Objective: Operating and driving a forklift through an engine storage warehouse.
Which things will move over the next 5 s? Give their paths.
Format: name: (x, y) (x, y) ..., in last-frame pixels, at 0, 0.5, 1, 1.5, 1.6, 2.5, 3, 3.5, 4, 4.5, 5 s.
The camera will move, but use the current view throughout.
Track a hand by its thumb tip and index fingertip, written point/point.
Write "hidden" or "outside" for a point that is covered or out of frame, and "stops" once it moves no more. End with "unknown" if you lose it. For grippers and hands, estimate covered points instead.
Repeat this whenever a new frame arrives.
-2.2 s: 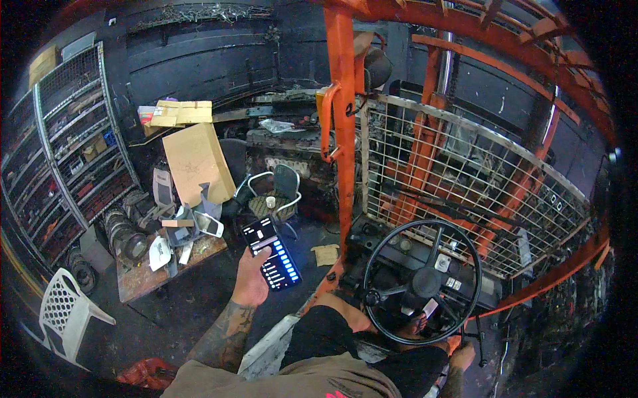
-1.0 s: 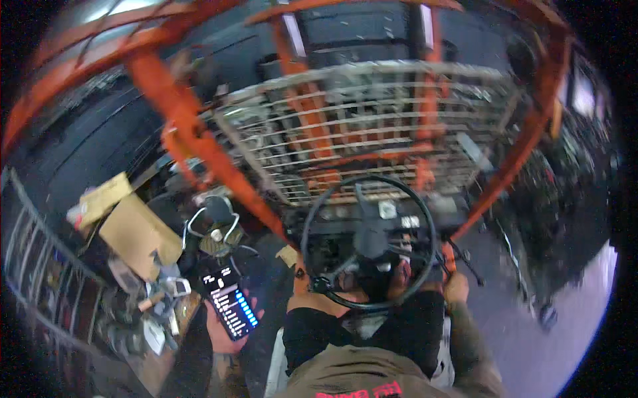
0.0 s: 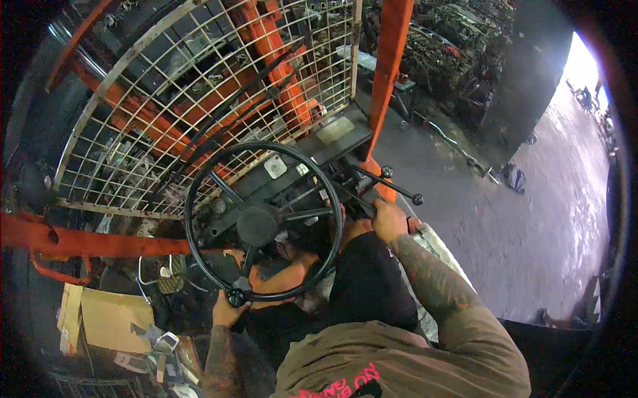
black smartphone: (230, 319) (248, 304) (256, 345) (221, 292) (225, 294) (257, 315) (248, 298) hidden hidden hidden (236, 327)
left hand: (248, 304)/(229, 292) (263, 314)/(253, 297) (268, 354)/(254, 340) (234, 294)/(203, 295) (241, 297)/(210, 294) (261, 333)/(254, 328) (250, 304)/(249, 297) (237, 314)/(234, 306) (208, 288)/(204, 276) (257, 274)/(255, 275) (256, 275)/(254, 275)

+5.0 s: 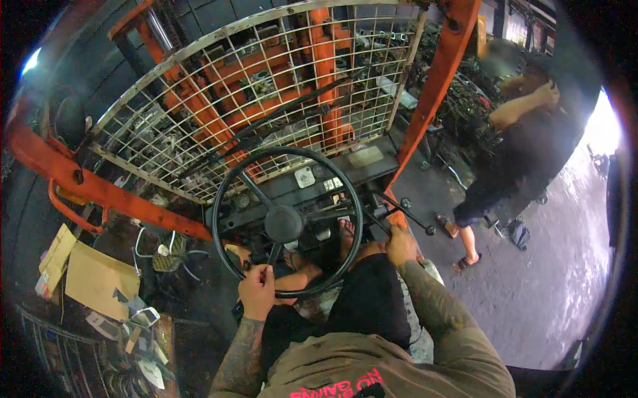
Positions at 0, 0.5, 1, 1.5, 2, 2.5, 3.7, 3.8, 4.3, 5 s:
black steering wheel: (284, 224) (284, 223) (284, 223) (285, 223) (285, 224) (285, 224) (292, 221) (289, 222) (284, 225) (268, 231)
left hand: (271, 268)/(267, 269) (271, 268)/(268, 269) (273, 269)/(270, 270) (274, 269)/(270, 270) (274, 270)/(270, 270) (280, 269)/(275, 271) (290, 288)/(278, 266) (290, 285)/(277, 266) (293, 274)/(283, 272) (280, 276)/(274, 278)
right hand: (389, 240)/(393, 234) (389, 241)/(393, 233) (391, 243)/(393, 232) (395, 232)/(397, 220) (387, 240)/(394, 233) (386, 241)/(394, 227) (369, 219)/(375, 220) (368, 222)/(374, 221) (379, 239)/(383, 238) (373, 231)/(377, 230)

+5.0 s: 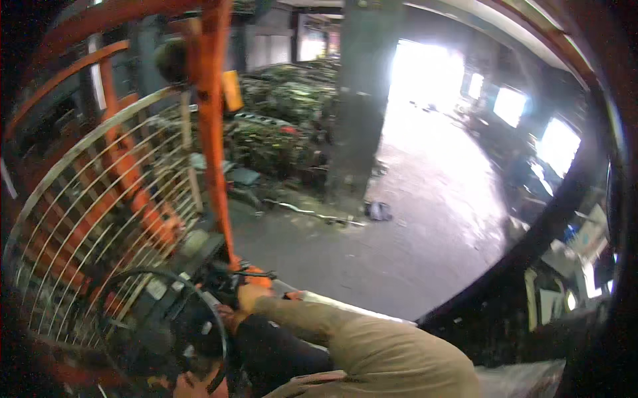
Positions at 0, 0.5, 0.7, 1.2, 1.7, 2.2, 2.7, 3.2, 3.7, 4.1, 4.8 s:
black steering wheel: (159, 338) (170, 324) (171, 326) (171, 326) (170, 326) (171, 326) (168, 328) (173, 326) (172, 330) stops
left hand: (195, 371)/(193, 375) (202, 363)/(200, 369) (207, 363)/(207, 374) (205, 362)/(207, 372) (203, 361)/(207, 371) (191, 365)/(194, 375) (179, 370)/(182, 378) (190, 369)/(193, 377) (201, 372)/(204, 381) (199, 367)/(200, 375) (194, 370)/(200, 380)
right hand: (247, 294)/(251, 291) (260, 295)/(263, 291) (266, 294)/(269, 291) (266, 293)/(267, 287) (264, 288)/(265, 281) (251, 273)/(253, 272) (288, 289)/(289, 288) (278, 298)/(281, 290) (252, 279)/(252, 269) (298, 288)/(294, 282) (315, 310)/(307, 289)

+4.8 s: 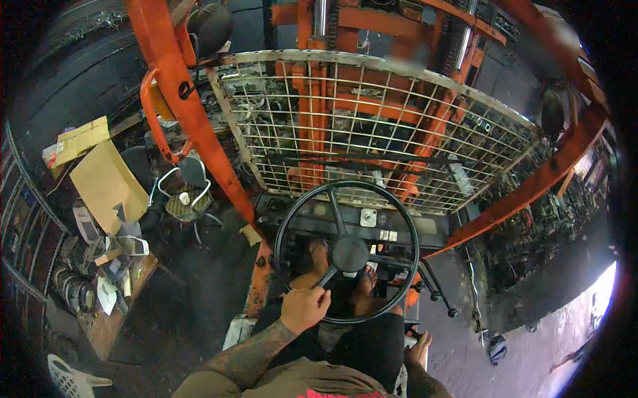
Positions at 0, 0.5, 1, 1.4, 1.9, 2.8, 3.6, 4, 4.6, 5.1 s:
black steering wheel: (349, 254) (350, 257) (359, 263) (367, 270) (367, 274) (369, 281) (379, 276) stops
black-knobbed control lever: (429, 286) (429, 286) (429, 286) (441, 291) (435, 290) (446, 297) (445, 288) stops
orange forklift: (359, 216) (356, 219) (368, 222) (373, 229) (368, 234) (390, 239) (410, 237) stops
left hand: (327, 292)/(317, 301) (317, 287)/(308, 295) (408, 328)/(401, 327) (408, 188)/(401, 191) (377, 181)/(369, 185) (312, 280)/(304, 285) (411, 349)/(405, 350) (415, 345)/(409, 346) (411, 348)/(405, 349) (408, 348)/(401, 348)
right hand: (405, 346)/(423, 330) (414, 344)/(428, 332) (447, 302)/(450, 298) (454, 280)/(450, 286) (443, 287)/(447, 280) (435, 321)/(445, 299) (435, 316)/(442, 297) (437, 315)/(444, 296) (439, 314)/(446, 299) (443, 311)/(449, 298)

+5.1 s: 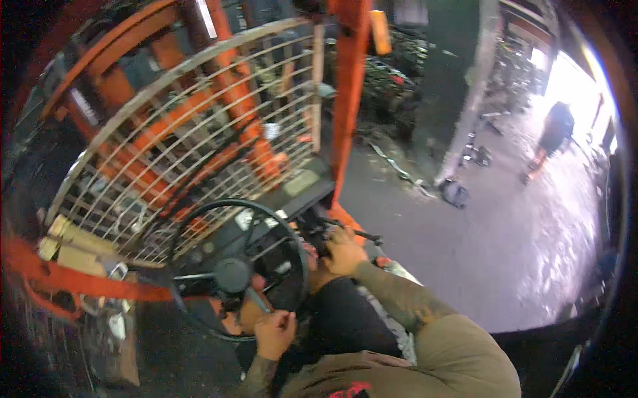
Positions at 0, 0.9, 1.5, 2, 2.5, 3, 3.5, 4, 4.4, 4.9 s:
orange forklift: (239, 224) (230, 229) (231, 229) (233, 229) (237, 225) (230, 231) (225, 236) (220, 238) stops

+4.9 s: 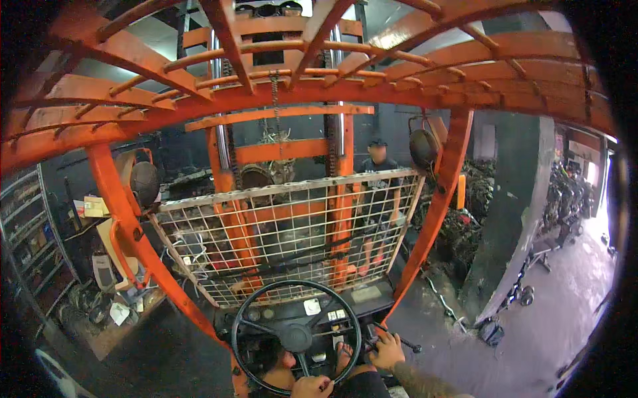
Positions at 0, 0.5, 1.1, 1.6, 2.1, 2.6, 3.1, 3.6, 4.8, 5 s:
black-knobbed control lever: (372, 340) (374, 339) (374, 338) (375, 339) (378, 338) (382, 337) (382, 337) (382, 337) (382, 337) (376, 328)
orange forklift: (303, 308) (309, 307) (309, 307) (306, 310) (308, 312) (311, 305) stops
left hand: (335, 382)/(329, 383) (334, 382)/(329, 383) (335, 381)/(330, 382) (337, 381)/(331, 379) (336, 383)/(329, 382) (347, 282)/(343, 284) (252, 355)/(248, 357) (328, 384)/(323, 386) (254, 284)/(250, 289) (275, 273)/(270, 278)
right hand: (371, 354)/(377, 343) (371, 355)/(377, 344) (370, 354)/(377, 344) (369, 355)/(375, 344) (394, 359)/(403, 354) (407, 387)/(408, 385) (397, 325)/(396, 323) (380, 365)/(383, 365) (358, 367)/(360, 360) (379, 333)/(380, 329)

